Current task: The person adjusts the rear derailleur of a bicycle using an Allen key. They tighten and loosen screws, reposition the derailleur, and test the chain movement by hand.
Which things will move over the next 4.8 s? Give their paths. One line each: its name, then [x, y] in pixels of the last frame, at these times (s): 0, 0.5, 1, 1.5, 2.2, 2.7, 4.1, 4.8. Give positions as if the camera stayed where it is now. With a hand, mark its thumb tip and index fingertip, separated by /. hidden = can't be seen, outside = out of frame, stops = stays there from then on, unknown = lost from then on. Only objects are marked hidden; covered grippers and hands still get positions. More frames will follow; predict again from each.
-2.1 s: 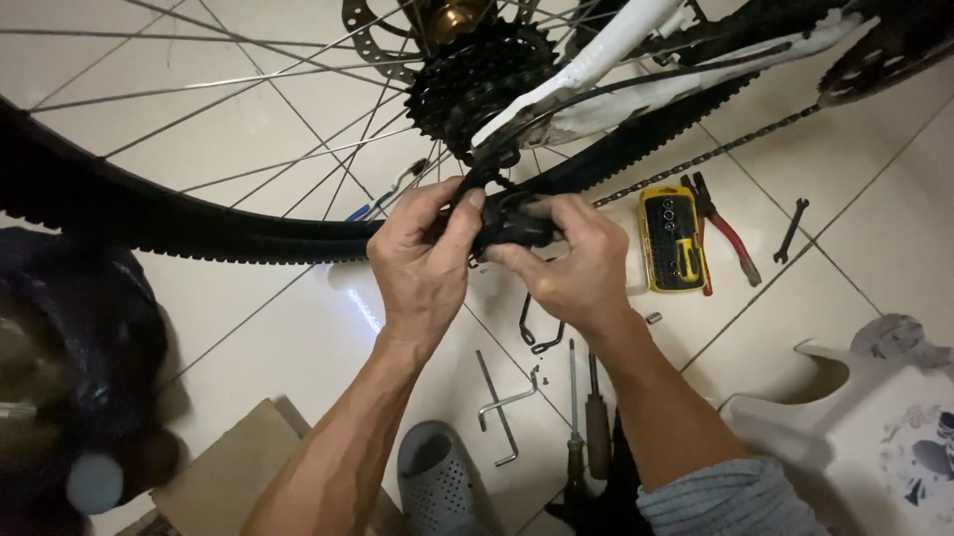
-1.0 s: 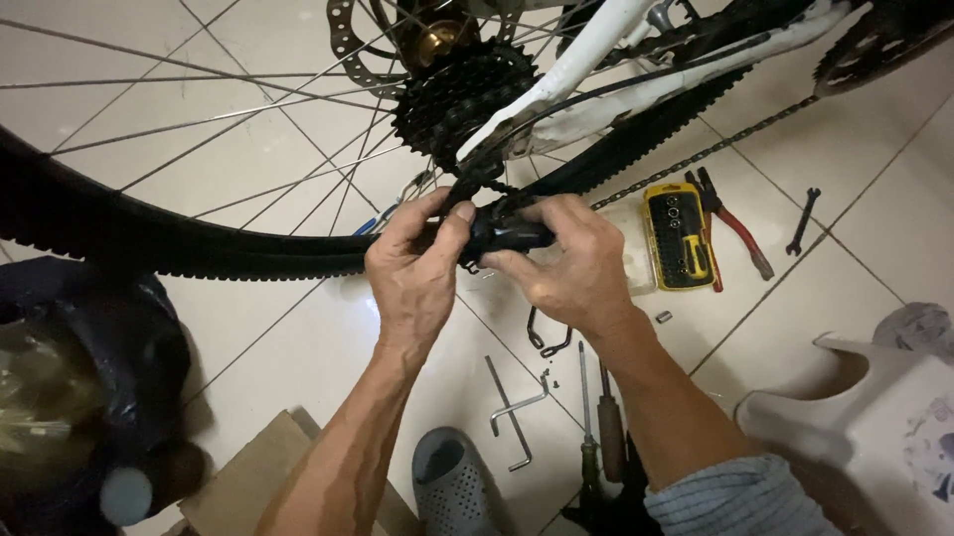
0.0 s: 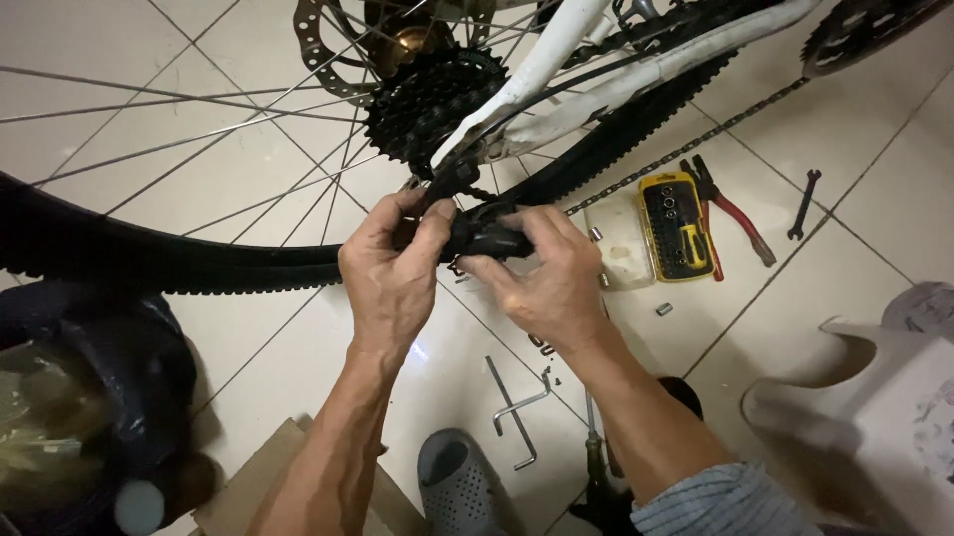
left hand: [445, 206]/[439, 199] [461, 212]/[445, 191] [459, 201]/[450, 188] [452, 197]/[446, 192] [453, 195]/[471, 190] [445, 193]/[459, 183] [434, 205]/[463, 192] [443, 208]/[467, 194]
right hand: [464, 254]/[500, 223] [479, 239]/[512, 207] [485, 253]/[508, 217] [481, 258]/[501, 220] [481, 265]/[502, 223] [475, 268]/[495, 225] [460, 256]/[502, 222] [471, 253]/[498, 215]

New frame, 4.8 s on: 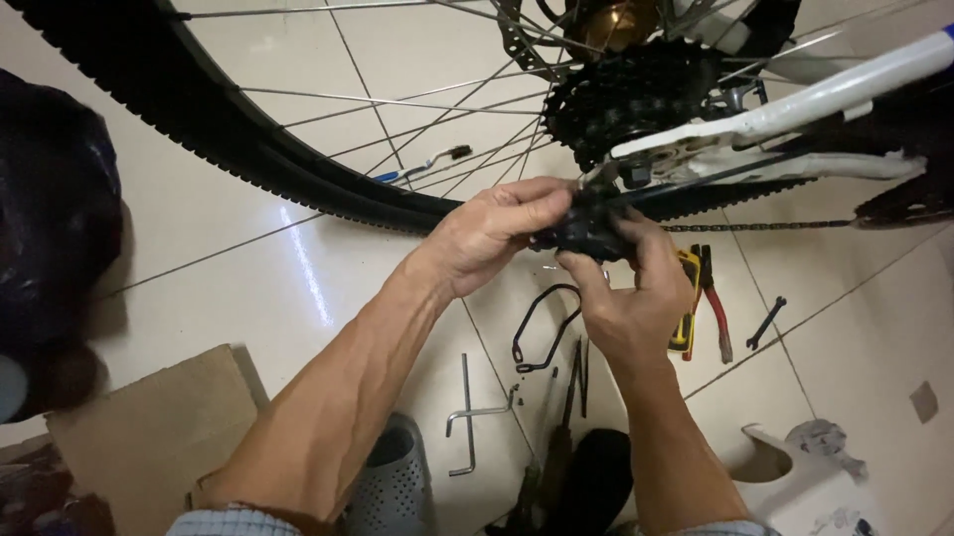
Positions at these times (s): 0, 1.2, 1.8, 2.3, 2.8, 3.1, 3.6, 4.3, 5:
black rear derailleur: [590, 228] [605, 245] [597, 243] [595, 243] [590, 241] [590, 233] [576, 229] [579, 222] [560, 229]
left hand: [570, 194]/[591, 191] [574, 273]/[588, 226] [583, 272]/[595, 240] [581, 270]/[598, 233] [565, 249]/[585, 222] [552, 227]/[573, 206] [558, 188]/[577, 179] [566, 190]/[589, 202] [581, 181]/[562, 210]
right hand: [563, 249]/[611, 225] [579, 272]/[623, 203] [568, 294]/[626, 195] [565, 280]/[628, 199] [561, 278]/[629, 207] [555, 260]/[608, 224] [539, 232]/[597, 227] [519, 222]/[591, 228] [510, 213]/[570, 223]

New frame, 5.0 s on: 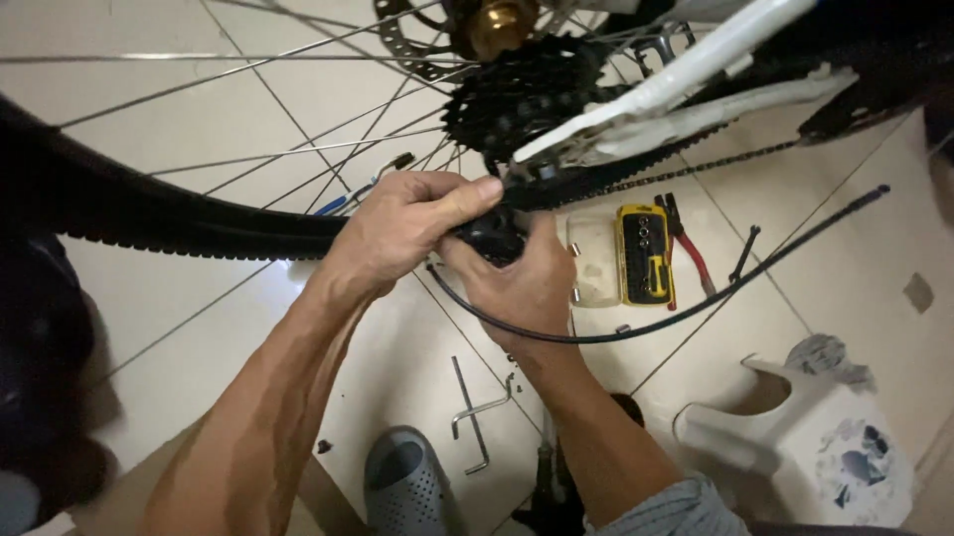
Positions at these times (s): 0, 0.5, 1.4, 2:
black rear derailleur: [490, 234] [490, 226] [510, 236] [516, 243]
left hand: [495, 186]/[489, 213] [470, 185]/[465, 216] [502, 185]/[484, 219] [507, 175]/[515, 212]
right hand: [437, 230]/[501, 224] [459, 246]/[517, 235] [483, 265]/[527, 233] [493, 263]/[542, 220]

